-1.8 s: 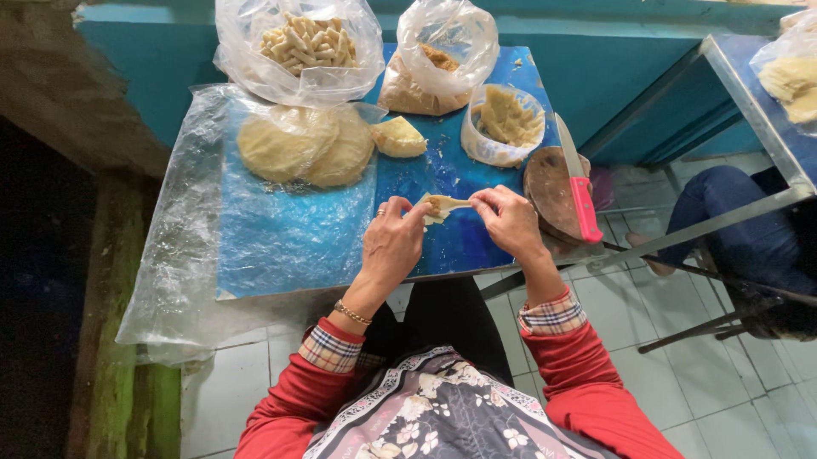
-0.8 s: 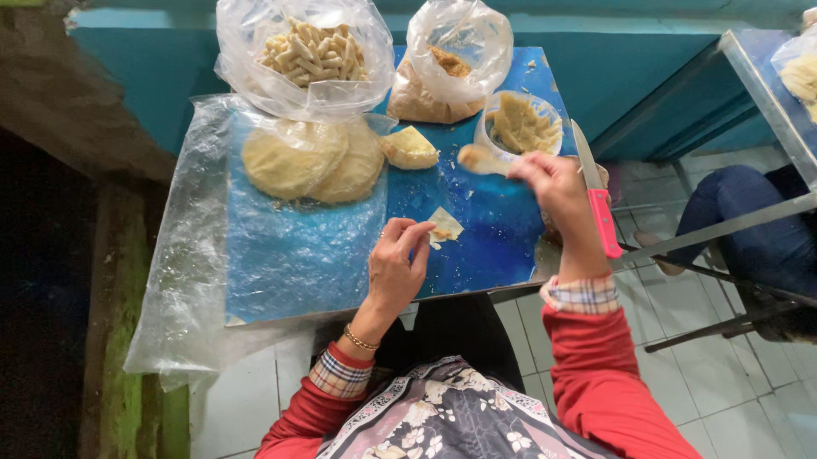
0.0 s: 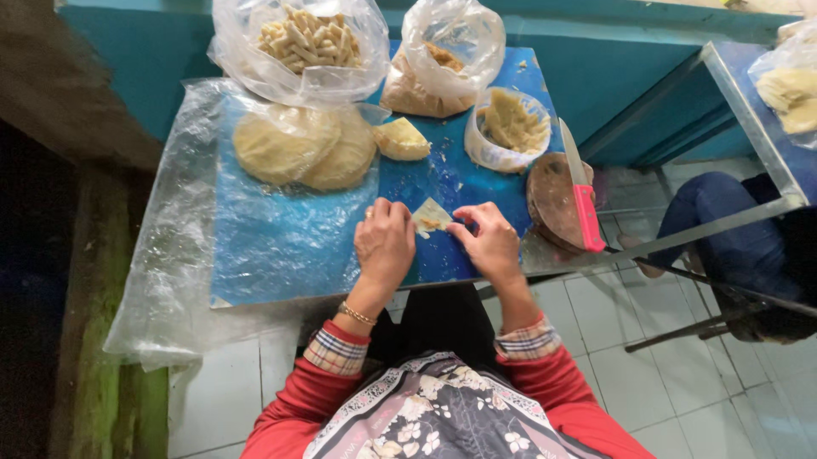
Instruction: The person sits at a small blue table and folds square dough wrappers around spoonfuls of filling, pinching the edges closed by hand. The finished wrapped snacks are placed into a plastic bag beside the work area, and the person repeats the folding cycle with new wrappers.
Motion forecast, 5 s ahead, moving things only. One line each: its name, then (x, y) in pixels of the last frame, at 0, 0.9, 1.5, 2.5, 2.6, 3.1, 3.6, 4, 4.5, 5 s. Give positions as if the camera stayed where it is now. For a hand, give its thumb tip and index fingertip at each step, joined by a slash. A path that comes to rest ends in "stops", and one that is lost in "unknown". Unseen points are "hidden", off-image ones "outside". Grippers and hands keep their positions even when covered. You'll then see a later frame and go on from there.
pale dough wrapper: (431, 218) (421, 222) (424, 220) (426, 209) (426, 208) (426, 208) (429, 221) (429, 218) (431, 216) (428, 183)
left hand: (414, 222)/(406, 219) (404, 223)/(400, 219) (417, 219)/(412, 214) (417, 205)/(412, 202) (422, 209)/(417, 208) (421, 208)/(417, 206) (421, 223)/(419, 226) (428, 225)/(424, 223) (426, 218)/(422, 212) (414, 215)/(418, 203)
right hand: (450, 224)/(455, 216) (435, 237)/(434, 216) (429, 240)/(428, 218) (428, 221)/(433, 215) (427, 216)/(433, 213) (429, 220)/(428, 214) (432, 228)/(435, 216) (431, 219)/(433, 214) (434, 216)/(436, 211) (433, 186)/(427, 170)

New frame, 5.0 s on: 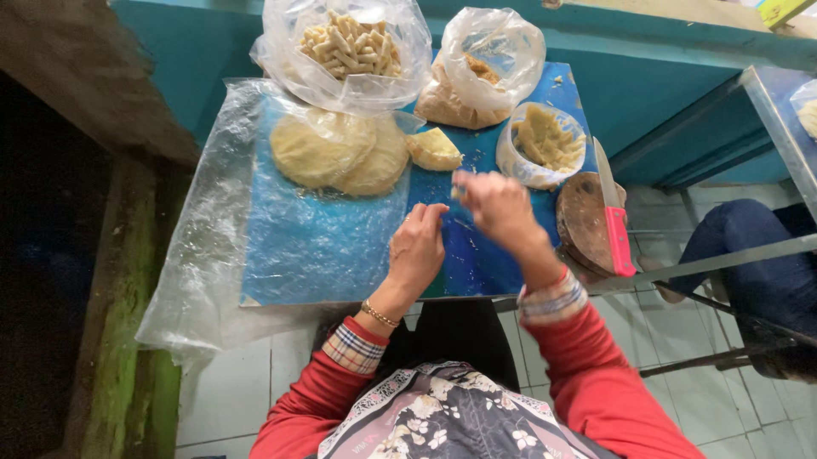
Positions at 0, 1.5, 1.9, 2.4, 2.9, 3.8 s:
pale dough wrapper: hidden (457, 118) (450, 219) (461, 226) stops
left hand: (439, 223)/(445, 212) (423, 165)/(425, 143) (412, 178)/(423, 158) (427, 242)/(438, 231) (428, 245)/(439, 233) (432, 253)/(439, 243)
right hand: (460, 195)/(456, 179) (465, 102)/(461, 98) (471, 234)/(450, 222) (534, 176)/(538, 162) (532, 171)/(535, 162) (500, 220)/(467, 204)

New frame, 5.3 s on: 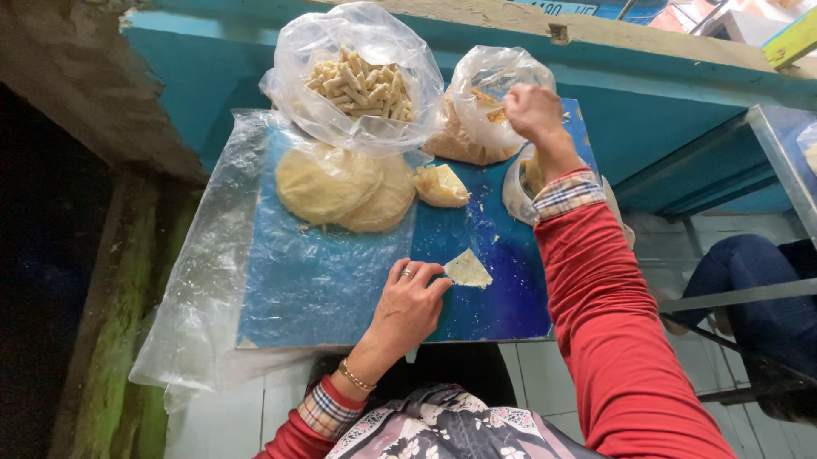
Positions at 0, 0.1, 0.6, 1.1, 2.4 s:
small pale spoon: (498, 108) (502, 103) (497, 103) (521, 102) (518, 173)
left hand: (436, 297)/(446, 286) (438, 295)/(446, 285) (438, 283)/(444, 276) (442, 285)/(448, 277) (435, 270)/(440, 259)
right hand: (506, 92)/(507, 98) (523, 92)/(520, 103) (504, 91)/(509, 94) (540, 94)/(536, 104) (556, 181)/(547, 185)

